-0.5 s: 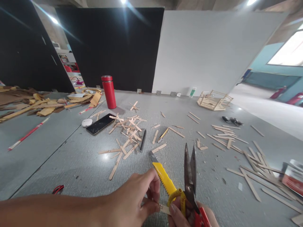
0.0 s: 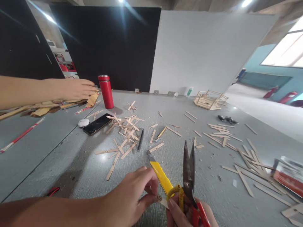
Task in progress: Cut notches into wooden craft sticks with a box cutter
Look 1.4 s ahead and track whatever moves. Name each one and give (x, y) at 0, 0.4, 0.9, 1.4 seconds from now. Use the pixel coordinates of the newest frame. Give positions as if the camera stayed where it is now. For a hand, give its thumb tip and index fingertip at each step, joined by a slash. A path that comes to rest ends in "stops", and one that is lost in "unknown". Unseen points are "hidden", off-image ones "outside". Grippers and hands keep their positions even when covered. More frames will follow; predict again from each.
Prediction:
wooden craft stick: (163, 202) (161, 202) (158, 208) (162, 201)
left hand: (152, 198)/(154, 194) (149, 195)/(153, 197) (147, 198)/(149, 204) (153, 191)/(157, 197)

